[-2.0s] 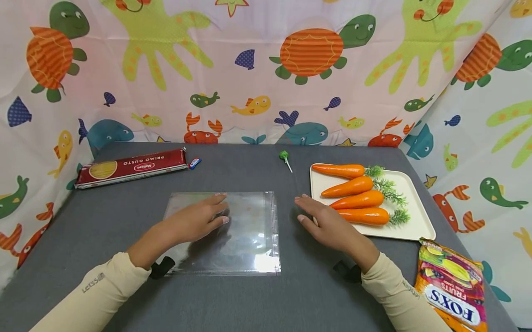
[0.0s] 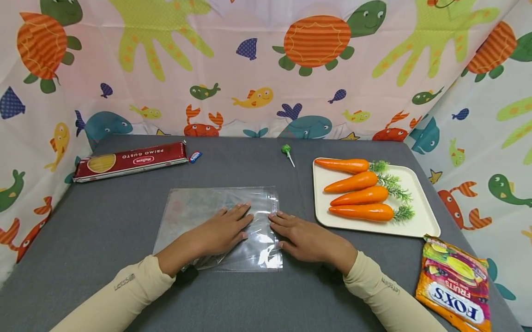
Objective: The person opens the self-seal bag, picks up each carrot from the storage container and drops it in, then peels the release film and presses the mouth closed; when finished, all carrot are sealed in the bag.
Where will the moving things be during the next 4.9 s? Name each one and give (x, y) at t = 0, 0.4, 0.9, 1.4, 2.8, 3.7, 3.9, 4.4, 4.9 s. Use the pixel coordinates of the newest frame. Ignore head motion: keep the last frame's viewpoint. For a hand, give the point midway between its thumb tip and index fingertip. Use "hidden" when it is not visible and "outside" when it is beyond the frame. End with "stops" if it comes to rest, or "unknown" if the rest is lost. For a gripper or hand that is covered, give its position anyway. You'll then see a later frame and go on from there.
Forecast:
left hand: (253, 224) (251, 225) (249, 222) (247, 217) (247, 210) stops

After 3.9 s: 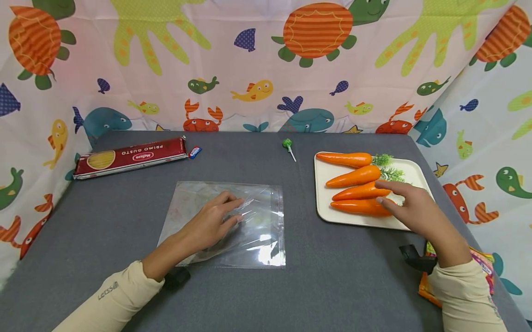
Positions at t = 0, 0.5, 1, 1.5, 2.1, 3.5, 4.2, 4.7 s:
orange toy carrot with green top: (369, 207) (369, 207) (370, 208) (369, 208) (360, 205) (298, 215) (278, 221) (269, 221)
right hand: (376, 192) (392, 200) (388, 206) (385, 208) (379, 205) (317, 210) (296, 216) (286, 215)

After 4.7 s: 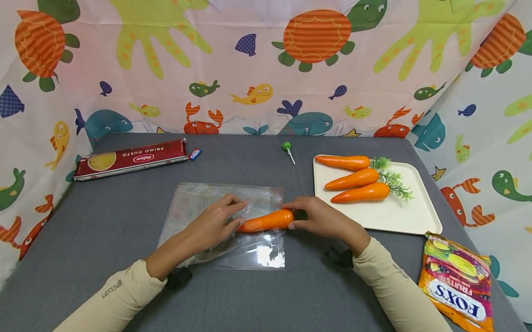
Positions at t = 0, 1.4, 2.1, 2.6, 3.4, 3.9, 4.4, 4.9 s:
orange toy carrot with green top: (269, 222) (256, 226) (256, 231) stops
right hand: (285, 217) (279, 216) (308, 200) (337, 195) (373, 189) (383, 186) (382, 188) (381, 190)

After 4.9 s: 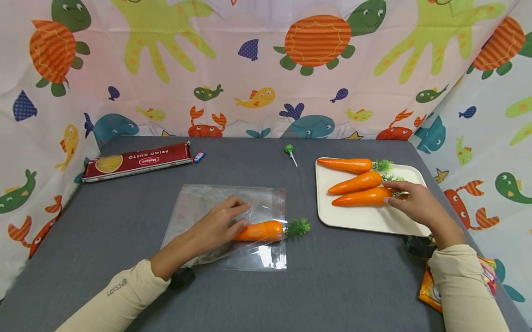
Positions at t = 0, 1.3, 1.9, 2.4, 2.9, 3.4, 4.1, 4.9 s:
orange toy carrot with green top: (367, 197) (363, 199) (360, 202) (357, 203) (350, 199) (337, 200) (311, 207) (284, 211)
right hand: (383, 192) (379, 197) (375, 200) (372, 201) (366, 199) (353, 201) (328, 206) (299, 209)

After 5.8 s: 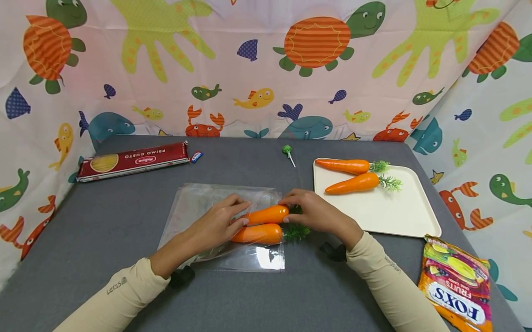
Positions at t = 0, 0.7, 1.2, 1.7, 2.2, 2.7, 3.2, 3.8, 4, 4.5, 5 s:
left hand: (253, 212) (252, 211) (252, 211) (254, 212) (254, 213) (253, 211) (255, 212) (261, 205) (262, 187) (272, 183) (272, 190)
right hand: (282, 212) (279, 215) (275, 215) (290, 211) (288, 231) (280, 236) (287, 249) (282, 244) (281, 244) (279, 249) (276, 252)

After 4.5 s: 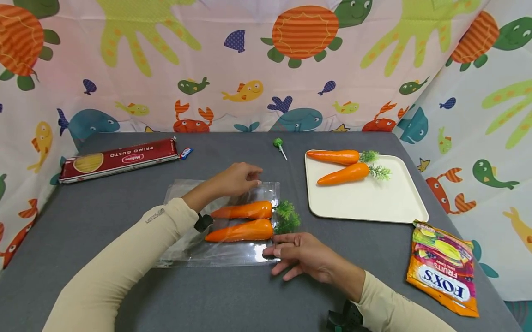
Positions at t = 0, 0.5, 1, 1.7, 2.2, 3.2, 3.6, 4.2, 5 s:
clear self-seal plastic bag: (217, 222) (216, 222) (217, 221) (223, 225) (235, 224) (255, 186) (260, 182) (258, 190) (252, 192)
orange toy carrot with green top: (245, 231) (245, 231) (246, 229) (250, 230) (264, 224) (279, 198) (286, 192) (281, 203) (274, 208)
orange toy carrot with green top: (247, 211) (247, 211) (246, 209) (242, 212) (248, 208) (253, 196) (261, 193) (257, 203) (250, 207)
left hand: (264, 177) (265, 184) (260, 185) (250, 180) (242, 169) (225, 156) (223, 159) (223, 163) (217, 157)
right hand: (274, 243) (271, 245) (272, 242) (276, 235) (291, 215) (309, 175) (318, 160) (308, 163) (315, 167)

